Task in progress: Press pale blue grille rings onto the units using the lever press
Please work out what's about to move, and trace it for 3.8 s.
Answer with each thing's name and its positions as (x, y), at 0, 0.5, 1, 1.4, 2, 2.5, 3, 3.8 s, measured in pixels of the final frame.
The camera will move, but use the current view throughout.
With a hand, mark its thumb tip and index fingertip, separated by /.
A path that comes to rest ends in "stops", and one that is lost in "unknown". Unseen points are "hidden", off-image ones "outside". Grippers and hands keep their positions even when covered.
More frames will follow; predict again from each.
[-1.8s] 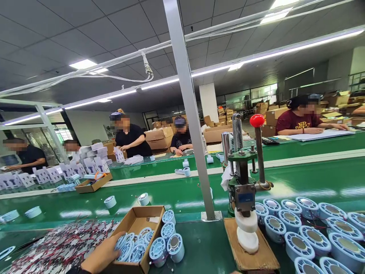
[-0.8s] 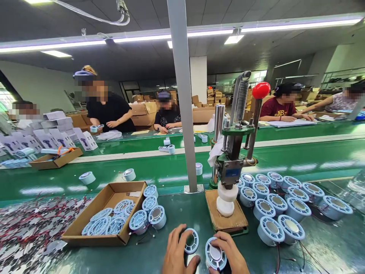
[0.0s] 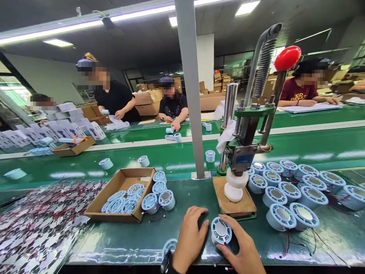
press lever with red knob: (276, 95) (276, 95) (276, 95) (276, 95) (276, 95) (276, 95) (276, 95) (311, 183)
pale blue grille ring: (170, 249) (153, 237) (193, 220) (198, 220) (217, 224) (217, 226) (215, 210) hidden
round pale blue wired unit: (221, 231) (222, 235) (218, 232) (218, 231) (217, 230) (218, 231) (216, 213) (230, 186)
left hand: (206, 222)/(210, 212) (168, 236)/(162, 224) (195, 231)/(185, 204) (196, 233)/(199, 204) (216, 234)/(208, 204) (218, 231)/(208, 208) (219, 214)/(211, 199) (236, 187)/(223, 168)
right hand: (222, 241)/(220, 220) (222, 244)/(221, 224) (222, 242)/(218, 222) (224, 243)/(218, 220) (226, 238)/(220, 214) (218, 238)/(222, 209) (272, 145)/(262, 119) (282, 59)/(270, 60)

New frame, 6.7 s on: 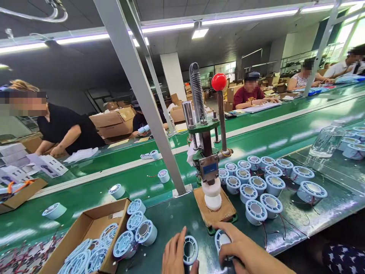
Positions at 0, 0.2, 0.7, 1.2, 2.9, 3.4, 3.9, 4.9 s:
press lever with red knob: (221, 113) (221, 113) (221, 113) (221, 113) hidden (217, 118) (217, 120) (222, 114)
pale blue grille ring: (189, 250) (194, 253) (198, 246) (201, 246) (213, 196) (213, 196) (213, 196) (216, 193)
round pale blue wired unit: (224, 242) (226, 243) (200, 251) (201, 252) (213, 199) (213, 199) (213, 199) (217, 197)
round pale blue wired unit: (164, 176) (164, 176) (164, 176) (164, 176) (164, 176) (160, 174) (157, 173) (167, 209)
left hand: (191, 260)/(185, 230) (192, 266)/(190, 236) (200, 253)/(192, 225) (201, 255)/(194, 228) (163, 165)/(162, 161) unknown
right hand: (243, 263)/(220, 264) (237, 263)/(219, 237) (209, 262)/(198, 231) (208, 264)/(201, 228) unknown

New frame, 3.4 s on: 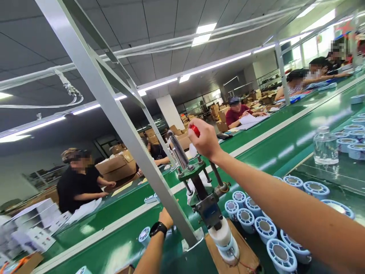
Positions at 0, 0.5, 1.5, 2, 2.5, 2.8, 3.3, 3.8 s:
pale blue grille ring: (228, 247) (228, 247) (231, 241) (358, 237) (342, 240) stops
round pale blue wired unit: (229, 251) (229, 251) (233, 247) (358, 245) (343, 247) stops
round pale blue wired unit: (167, 226) (165, 223) outside outside outside outside outside outside
right hand: (190, 132)/(189, 134) (192, 130)/(190, 131) (226, 249)/(231, 220) (338, 240)/(347, 225) unknown

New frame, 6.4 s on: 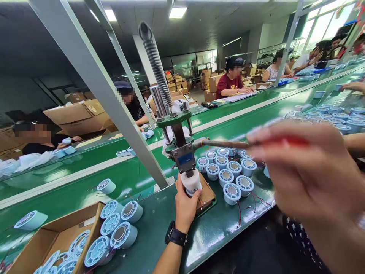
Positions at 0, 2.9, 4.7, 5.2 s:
press lever with red knob: (240, 145) (192, 98) stops
round pale blue wired unit: (106, 186) (180, 239) hidden hidden
left hand: (197, 189)/(180, 172) (160, 250)/(169, 241) unknown
right hand: (252, 157)/(232, 158) (186, 254)/(170, 239) unknown

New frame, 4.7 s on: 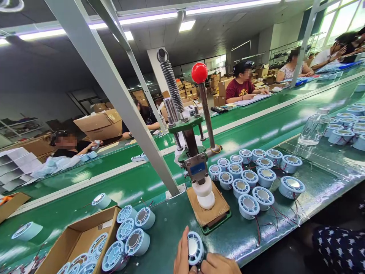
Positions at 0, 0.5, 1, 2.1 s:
round pale blue wired unit: hidden hidden (190, 234) (205, 199)

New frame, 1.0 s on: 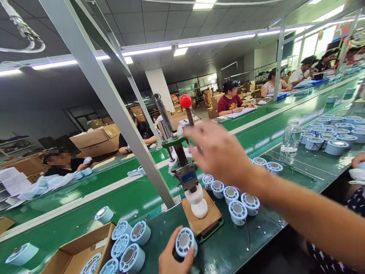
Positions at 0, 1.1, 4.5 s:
press lever with red knob: (190, 122) hidden (200, 121)
round pale blue wired unit: (186, 245) (200, 209) hidden
round pale blue wired unit: (104, 215) (104, 215) (189, 270)
left hand: (189, 239)/(182, 223) (205, 211)/(195, 195) outside/(182, 247)

